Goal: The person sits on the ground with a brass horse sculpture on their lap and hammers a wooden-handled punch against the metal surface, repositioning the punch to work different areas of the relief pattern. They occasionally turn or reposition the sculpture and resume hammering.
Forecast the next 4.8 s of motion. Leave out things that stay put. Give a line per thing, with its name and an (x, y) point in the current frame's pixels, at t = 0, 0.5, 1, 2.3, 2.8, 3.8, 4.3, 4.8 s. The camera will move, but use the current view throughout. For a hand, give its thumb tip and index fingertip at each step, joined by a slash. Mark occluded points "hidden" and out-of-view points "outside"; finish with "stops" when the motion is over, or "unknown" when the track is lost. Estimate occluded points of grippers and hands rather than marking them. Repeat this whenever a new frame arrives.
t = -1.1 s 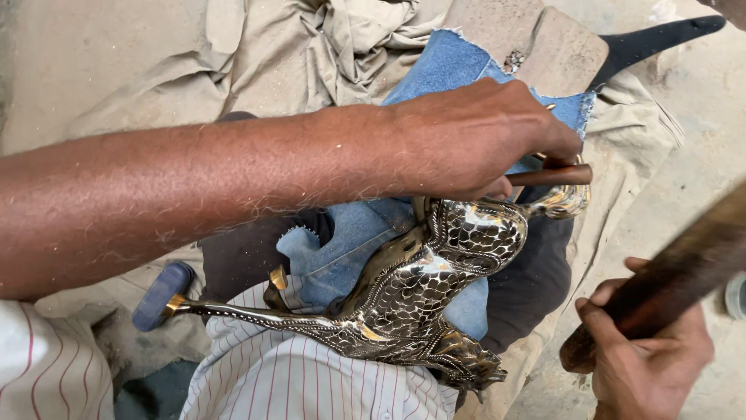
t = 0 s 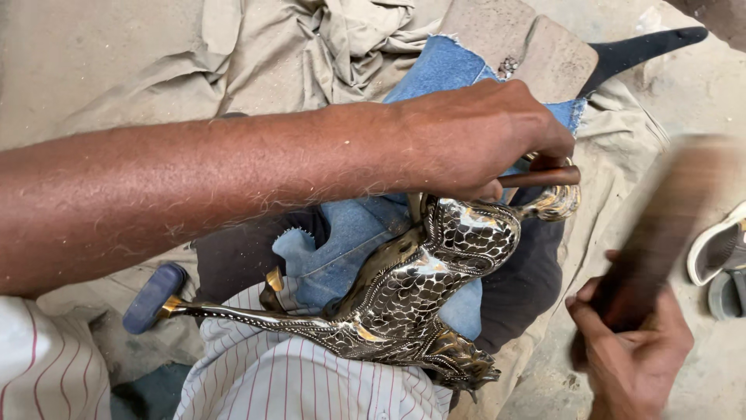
wooden-handled punch: (536, 178) (538, 178) (540, 178) (552, 178) (537, 192) (532, 214) stops
wooden mallet stick: (650, 251) (660, 289) (670, 272) (655, 305) (644, 278) (637, 301) (588, 295) (608, 292)
left hand: (498, 188)/(552, 161) (498, 190)/(556, 158) (503, 190)/(549, 162) (505, 203)/(562, 161) (501, 216)/(547, 183) (486, 234)/(539, 207) stops
right hand: (582, 303)/(616, 268) (585, 304)/(625, 274) (579, 306)/(606, 278) (564, 314)/(616, 284) (551, 319)/(596, 287) (554, 322)/(585, 311) (548, 324)/(582, 304) (550, 324)/(591, 302)

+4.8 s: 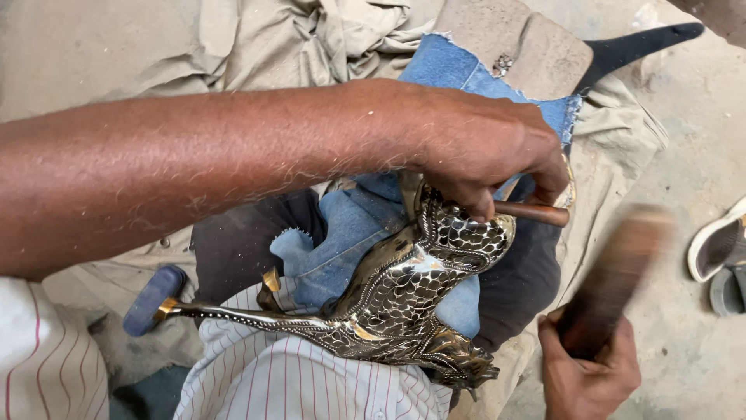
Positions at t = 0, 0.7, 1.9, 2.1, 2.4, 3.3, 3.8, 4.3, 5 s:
wooden-handled punch: (526, 211) (528, 207) (522, 176) (522, 169) (520, 181) (535, 186) (551, 189) (486, 233) (353, 312)
wooden mallet stick: (608, 289) (635, 286) (593, 326) (610, 331) (599, 334) (738, 259) (733, 321) (581, 336) (577, 374)
left hand: (484, 228)/(534, 208) (480, 218)/(525, 201) (498, 205)/(544, 158) (499, 202)/(534, 161) (500, 212)/(544, 165) (512, 213)/(549, 168) (516, 229)/(563, 170) (465, 270)/(507, 217) (356, 310)/(347, 295)
right hand: (550, 322)/(591, 299) (563, 309)/(619, 291) (554, 344)/(573, 300) (570, 347)/(588, 305) (553, 350)/(574, 309) (650, 333)/(689, 323) (646, 348)/(695, 316) (509, 355)/(555, 317) (534, 385)/(601, 371)

